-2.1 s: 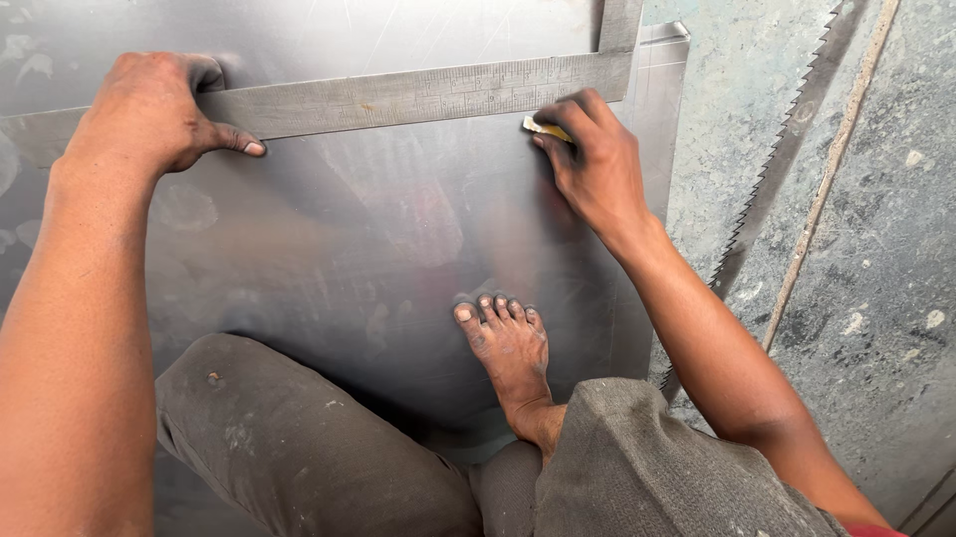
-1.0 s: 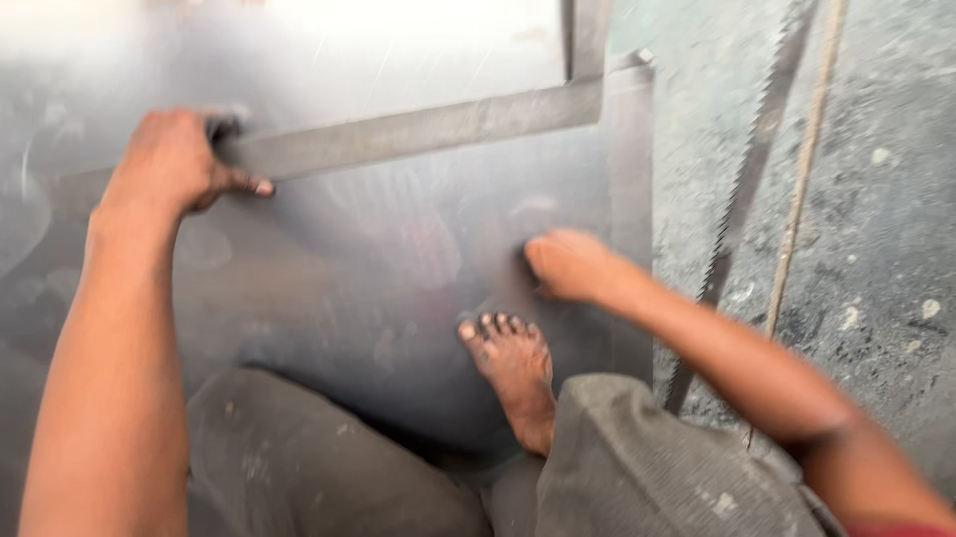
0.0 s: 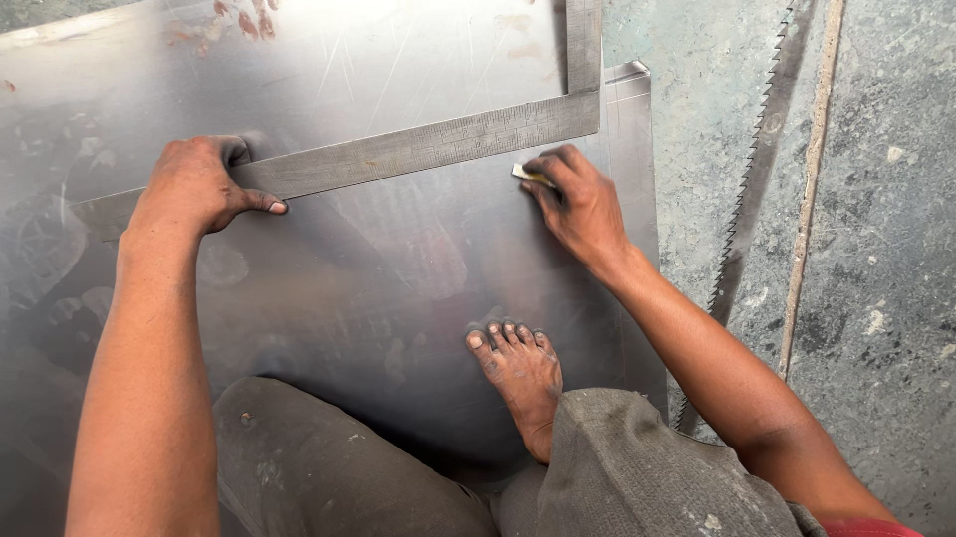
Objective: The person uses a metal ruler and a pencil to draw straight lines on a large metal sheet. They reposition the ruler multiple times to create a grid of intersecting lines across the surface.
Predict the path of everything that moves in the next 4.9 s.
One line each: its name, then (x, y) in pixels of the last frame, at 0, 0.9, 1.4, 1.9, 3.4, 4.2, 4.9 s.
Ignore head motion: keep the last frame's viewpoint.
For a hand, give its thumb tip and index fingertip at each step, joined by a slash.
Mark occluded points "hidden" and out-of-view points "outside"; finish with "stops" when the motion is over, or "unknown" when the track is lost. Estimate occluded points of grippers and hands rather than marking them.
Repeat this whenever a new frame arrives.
small yellow marking tool: (532, 176) (529, 205) (530, 206) (556, 161) (576, 195) (526, 169) (512, 166)
right hand: (527, 187)/(528, 168) (525, 215)/(525, 198) (527, 215)/(527, 198) (548, 171)/(550, 155) (577, 203)/(577, 195) (517, 178)/(521, 158) (524, 259)/(530, 235)

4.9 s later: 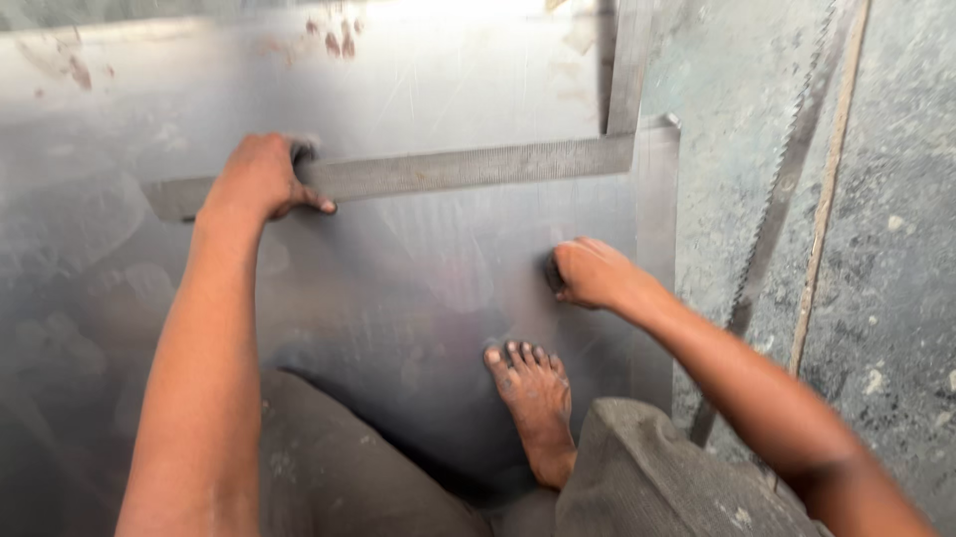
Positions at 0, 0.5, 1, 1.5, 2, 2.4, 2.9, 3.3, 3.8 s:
steel L-shaped square ruler: (423, 172) (421, 171) (424, 171) (324, 188) (321, 189) (324, 192) (327, 189) (316, 190) (303, 195)
small yellow marking tool: (552, 191) (542, 188) hidden hidden hidden (523, 240) (487, 204) hidden hidden
left hand: (330, 216)/(309, 153) (333, 217)/(309, 165) (329, 216)/(305, 166) (240, 235)/(205, 179) (236, 234)/(196, 191) (235, 234)/(199, 185) (235, 232)/(199, 189) (228, 230)/(208, 180) unknown
right hand: (550, 280)/(557, 259) (543, 196)/(547, 190) (537, 255)/(540, 256) (503, 234)/(513, 234) (498, 230)/(505, 232) (519, 250)/(517, 235) (479, 211)/(482, 197) (487, 223)/(490, 221) (485, 221)/(490, 197)

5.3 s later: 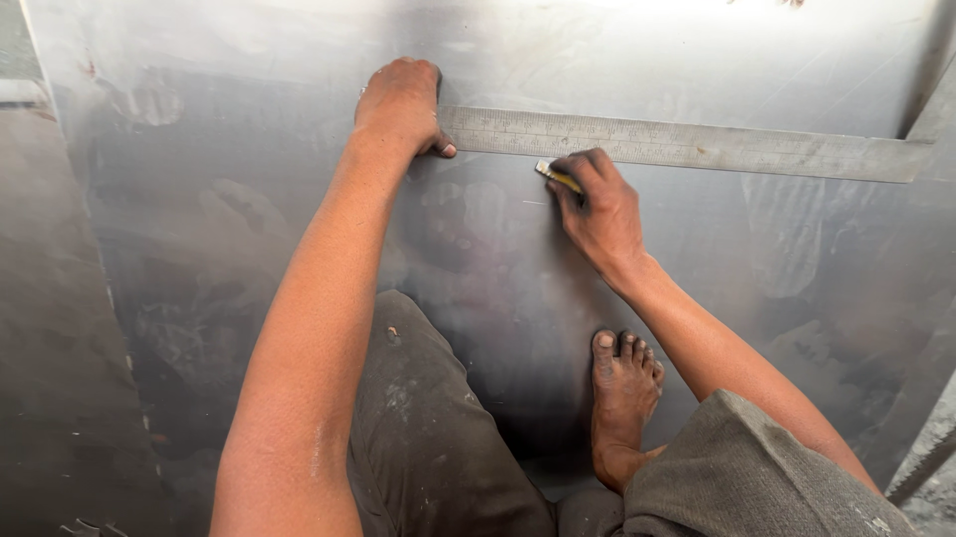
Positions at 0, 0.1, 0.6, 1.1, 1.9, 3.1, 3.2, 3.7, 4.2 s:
small yellow marking tool: (559, 176) (565, 173) (519, 167) (511, 166) hidden (503, 165) (501, 164) (500, 216) (492, 156)
left hand: (453, 161)/(423, 108) (454, 161)/(424, 108) (454, 159)/(426, 100) stops
right hand: (550, 186)/(554, 169) (556, 183)/(560, 164) (519, 178)/(516, 161) (509, 175)/(507, 159) (520, 238)/(512, 218) (501, 172)/(498, 159) (498, 171)/(496, 160) (496, 230)/(488, 221) (500, 167)/(501, 160)

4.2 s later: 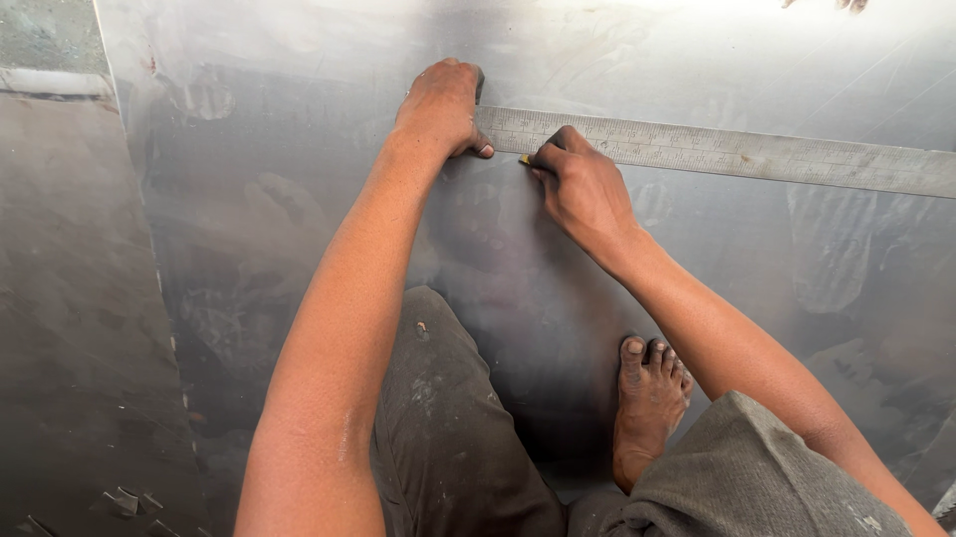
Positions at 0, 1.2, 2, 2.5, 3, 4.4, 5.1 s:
steel L-shaped square ruler: (724, 152) (590, 138) (659, 145) (647, 148) (645, 145) (608, 146) (567, 145)
small yellow marking tool: (529, 161) (760, 168) (864, 190) hidden hidden (912, 213) (917, 198)
left hand: (489, 161)/(467, 100) (384, 155)/(351, 85) (453, 160)/(433, 94) (453, 161)/(436, 96) (452, 159)/(429, 103) (444, 162)/(426, 108) (406, 158)/(373, 122)
right hand: (537, 172)/(538, 166) (764, 180)/(766, 174) (874, 189)/(874, 186) outside/(743, 503) (662, 460)/(694, 465) (902, 216)/(926, 207) (895, 202)/(908, 192)

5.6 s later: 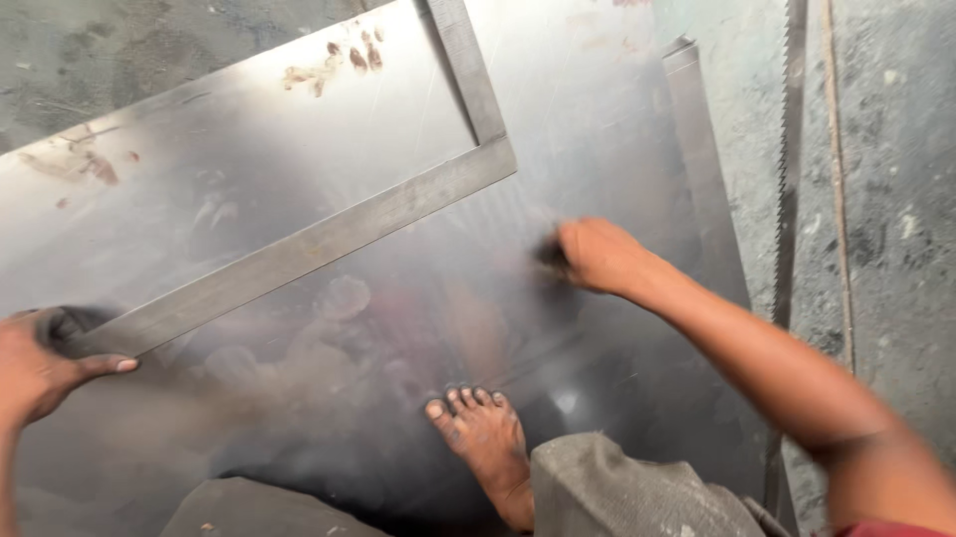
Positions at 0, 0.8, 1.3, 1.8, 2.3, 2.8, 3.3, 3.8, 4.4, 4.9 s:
steel L-shaped square ruler: (311, 248) (310, 239) (370, 200) (369, 199) (363, 197) (361, 200) (362, 197) (360, 196) (362, 223) (360, 286)
small yellow marking tool: (536, 168) (529, 170) (559, 225) (584, 202) (566, 166) (547, 164) (567, 166) hidden hidden hidden
left hand: (135, 361)/(83, 338) (131, 363)/(65, 352) (198, 313)/(145, 280) (201, 312)/(148, 278) (196, 308)/(141, 285) (194, 309)/(139, 282) (198, 306)/(143, 280) (194, 306)/(138, 271) (374, 360)/(328, 320) (456, 366)/(413, 326)
right hand: (549, 247)/(556, 241) (537, 172)/(535, 169) (557, 231)/(553, 222) (571, 209)/(574, 193) (552, 174)/(555, 161) (556, 165)/(558, 161) (552, 173)/(556, 161) (573, 228)/(576, 220) (767, 378)/(775, 377) (764, 222)/(769, 223)

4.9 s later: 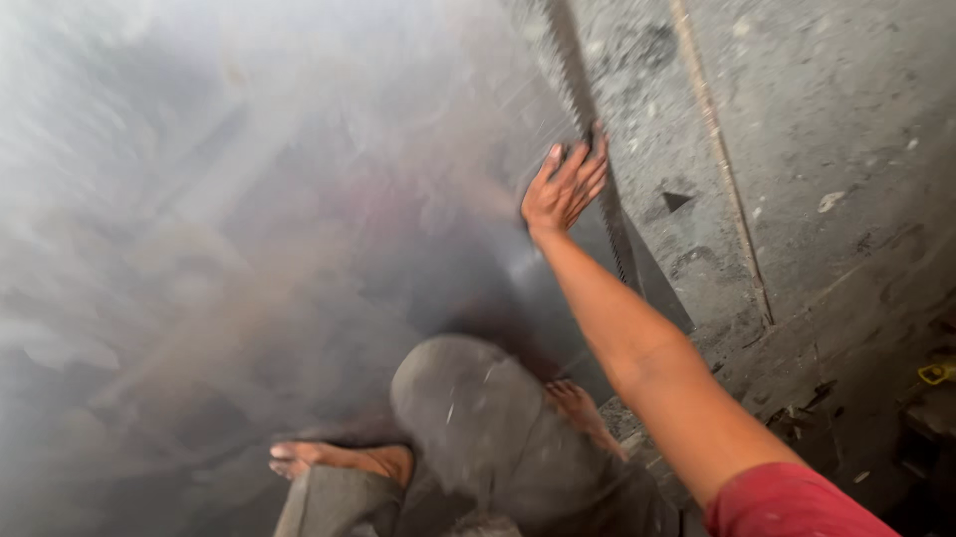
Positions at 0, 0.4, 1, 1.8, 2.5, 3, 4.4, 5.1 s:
steel L-shaped square ruler: (187, 317) (201, 361) (458, 322) (456, 318) (446, 323) stops
small yellow marking tool: hidden hidden hidden (607, 269) (574, 265) (578, 266) (573, 291) (562, 285)
left hand: (307, 355)/(264, 331) (323, 410)/(268, 419) (411, 396)/(372, 388) (412, 397)/(372, 385) (410, 396)/(371, 380) (410, 396)/(369, 381) (410, 399)/(371, 385) (409, 400)/(370, 389)
right hand: (557, 144)/(570, 142) (549, 119)/(576, 98) (642, 198)/(640, 189) (600, 274)/(601, 264) (584, 268)/(584, 266) (586, 265)/(589, 263) (569, 295)/(567, 289) (567, 287)/(568, 286)

